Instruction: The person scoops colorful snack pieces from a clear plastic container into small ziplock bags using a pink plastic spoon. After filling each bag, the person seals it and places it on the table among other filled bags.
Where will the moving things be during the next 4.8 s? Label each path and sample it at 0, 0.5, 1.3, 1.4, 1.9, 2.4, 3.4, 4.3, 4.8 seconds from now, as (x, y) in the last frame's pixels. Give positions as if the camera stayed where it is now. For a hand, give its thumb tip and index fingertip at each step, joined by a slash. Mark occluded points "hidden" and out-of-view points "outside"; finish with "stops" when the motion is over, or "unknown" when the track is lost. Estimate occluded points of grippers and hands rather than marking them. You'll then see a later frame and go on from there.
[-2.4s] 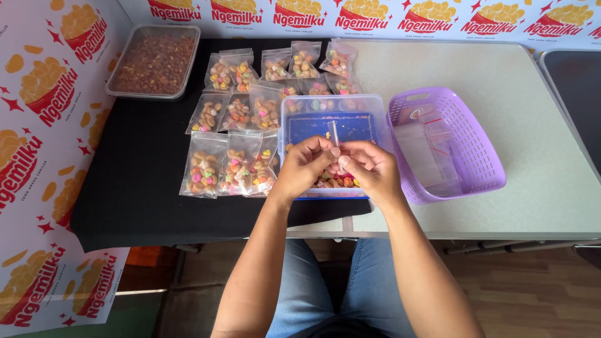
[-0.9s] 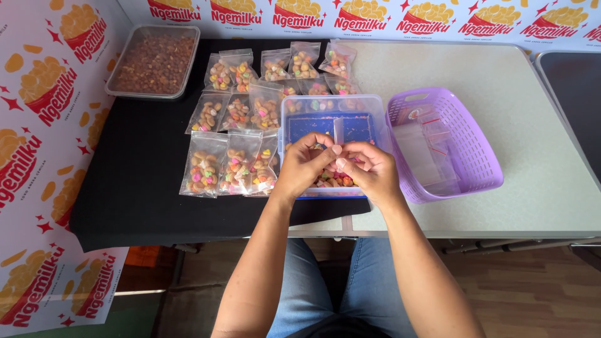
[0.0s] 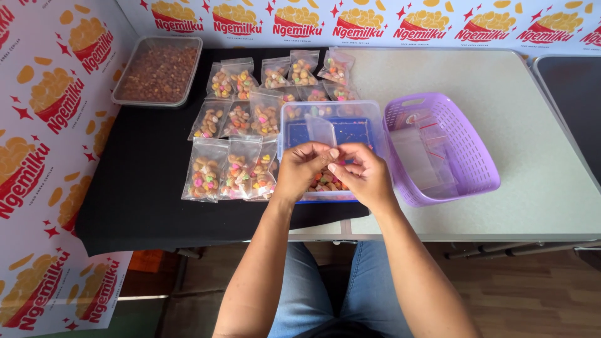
small clear ziplock bag: (322, 134) (327, 137) (325, 140) (327, 134) (323, 133) (343, 153) (289, 140) (281, 151) (281, 149)
pink plastic spoon: hidden hidden hidden hidden (343, 176) (342, 171) (340, 161) (337, 133) (320, 134)
left hand: (340, 153)/(336, 151) (340, 154)/(335, 153) (336, 155)/(334, 154) (336, 159)/(336, 158) (336, 161)/(336, 162) (350, 185)/(339, 119) (316, 159)/(284, 112) (261, 148)/(271, 114) (270, 141)/(270, 117)
right hand: (332, 166)/(337, 150) (336, 163)/(336, 152) (342, 159)/(338, 151) (342, 160)/(340, 150) (347, 150)/(347, 149) (354, 157)/(350, 151) (345, 153)/(348, 158) (345, 131)/(345, 132) (324, 126)/(322, 130)

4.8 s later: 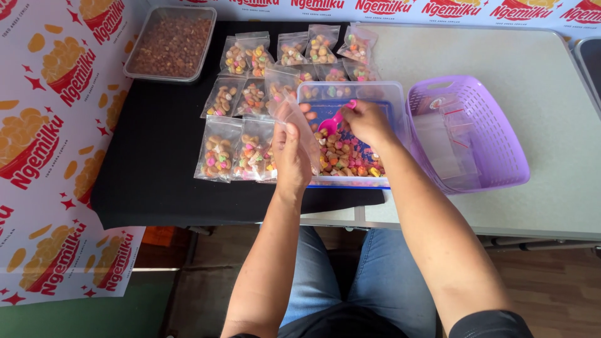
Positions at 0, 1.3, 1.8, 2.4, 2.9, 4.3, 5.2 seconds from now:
small clear ziplock bag: (299, 131) (349, 136) (351, 133) (347, 130) (346, 130) (305, 117) (331, 121)
pink plastic spoon: (338, 117) (389, 102) (382, 105) (376, 107) (364, 119) (340, 116) (388, 101)
left hand: (288, 123)/(289, 97) (374, 156)/(352, 108) (375, 156)/(354, 104) (370, 149)/(347, 103) (370, 149)/(347, 105) (325, 127)/(296, 91) (354, 139)/(327, 99)
right hand: (343, 108)/(341, 113) (402, 88)/(395, 82) (396, 97)/(388, 91) (386, 102)/(379, 96) (370, 110)/(364, 109) (352, 112)/(344, 107) (410, 93)/(400, 87)

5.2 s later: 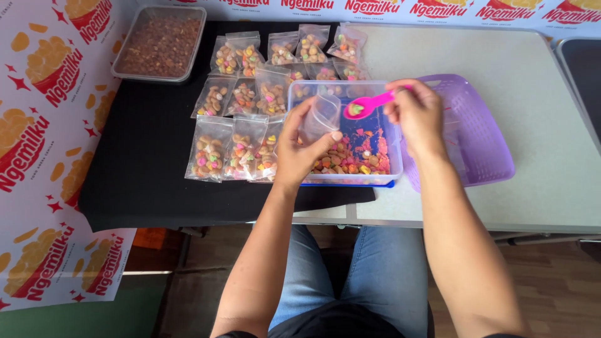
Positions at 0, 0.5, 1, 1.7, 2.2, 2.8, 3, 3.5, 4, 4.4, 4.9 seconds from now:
small clear ziplock bag: (320, 120) (339, 125) (339, 128) (338, 127) (338, 129) (340, 123) (341, 122) (334, 120) (312, 111) (304, 112) (305, 110)
pink plastic spoon: (377, 100) (396, 94) (378, 109) (355, 121) (350, 127) (353, 123) (355, 120) (409, 89) (352, 111) (333, 111) (334, 118)
left hand: (343, 137)/(316, 99) (355, 149)/(337, 107) (355, 152)/(338, 107) (355, 152)/(338, 107) (357, 152)/(338, 108) (353, 148)/(334, 105) (355, 149)/(332, 104) (351, 141)/(322, 104) (331, 126)/(297, 96) (328, 126)/(289, 96) (328, 124)/(290, 95)
right hand: (397, 92)/(388, 86) (422, 82)/(414, 76) (399, 95)/(390, 92) (374, 112)/(363, 108) (364, 115)/(356, 113) (365, 114)/(357, 114) (368, 112)/(360, 110) (436, 84)/(425, 80) (362, 104)/(355, 102) (347, 104)/(340, 101) (343, 110)/(337, 110)

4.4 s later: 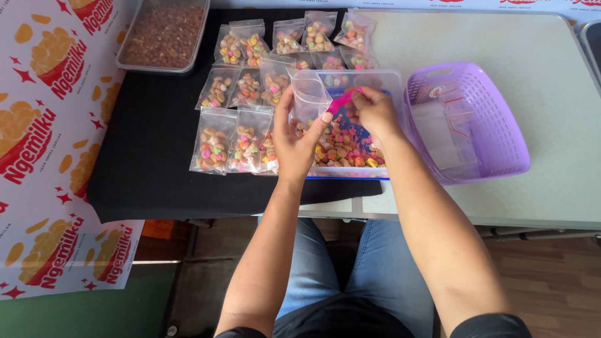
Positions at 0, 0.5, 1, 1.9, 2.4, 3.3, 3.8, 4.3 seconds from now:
small clear ziplock bag: (309, 101) (310, 100) (312, 101) (347, 108) (352, 110) (351, 113) stops
pink plastic spoon: (340, 101) (341, 108) (343, 112) (414, 77) (417, 74) (376, 101) (363, 113) (361, 117)
left hand: (334, 116)/(293, 85) (333, 115)/(295, 84) (334, 116)/(296, 84) (362, 135)/(330, 93) (360, 136)/(337, 95) (363, 141)/(338, 97) stops
right hand: (354, 93)/(348, 90) (350, 100)/(344, 100) (353, 100)/(346, 104) (441, 67)/(431, 58) (451, 66)/(438, 61) (398, 86)/(387, 81) (384, 102)/(375, 97) (379, 104)/(370, 101)

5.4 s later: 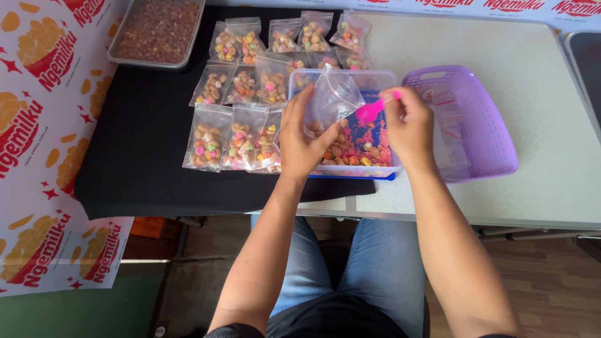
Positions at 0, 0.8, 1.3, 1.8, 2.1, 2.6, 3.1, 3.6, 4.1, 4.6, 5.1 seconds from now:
small clear ziplock bag: (332, 100) (335, 101) (335, 102) (340, 104) (346, 108) (349, 112) (351, 112) (351, 114) (351, 113) (348, 111) (341, 105)
pink plastic spoon: (377, 106) (371, 122) (359, 125) (388, 107) (418, 84) (406, 84) (372, 102) (362, 110) (361, 108) (362, 109) (413, 77)
left hand: (346, 125)/(313, 86) (349, 124)/(316, 86) (349, 126)/(316, 86) (352, 130)/(321, 89) (352, 133)/(328, 90) (352, 136)/(334, 97) (356, 141)/(336, 97) (356, 143)/(336, 98) (356, 142)/(336, 98) (357, 139)/(335, 97) (353, 130)/(323, 91)
right hand: (387, 94)/(382, 93) (375, 106)/(374, 108) (371, 106)/(368, 112) (416, 89)/(402, 93) (454, 66)/(438, 71) (441, 63)/(427, 69) (401, 80)/(387, 83) (384, 91)/(373, 93) (381, 92)/(371, 92) (384, 94)/(371, 93) (455, 77)/(438, 71)

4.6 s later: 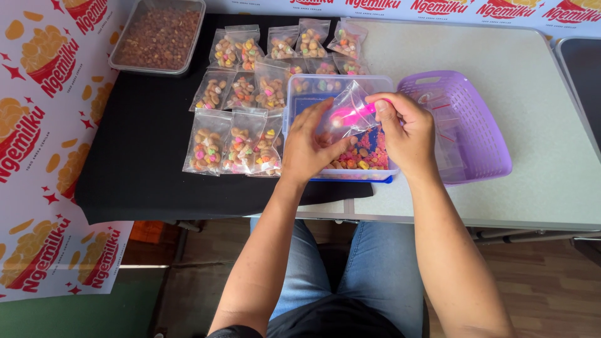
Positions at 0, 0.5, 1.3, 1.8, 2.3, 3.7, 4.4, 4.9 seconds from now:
small clear ziplock bag: (346, 115) (338, 108) (326, 101) (328, 101) (329, 101) (346, 112) stops
pink plastic spoon: (360, 112) (408, 81) (349, 115) (350, 120) (352, 121) (400, 84) (370, 96) (357, 102)
left hand: (355, 142)/(333, 101) (351, 133)/(321, 95) (342, 123)/(307, 90) (342, 123)/(308, 90) (343, 124)/(308, 90) (351, 135)/(331, 98) (357, 143)/(335, 103) (357, 144)/(335, 102)
right hand: (381, 98)/(368, 97) (449, 80)/(433, 75) (362, 108)/(354, 108) (362, 109)/(356, 111) (367, 110)/(356, 112) (431, 69)/(419, 71) (397, 84)/(384, 79) (372, 93)/(367, 88)

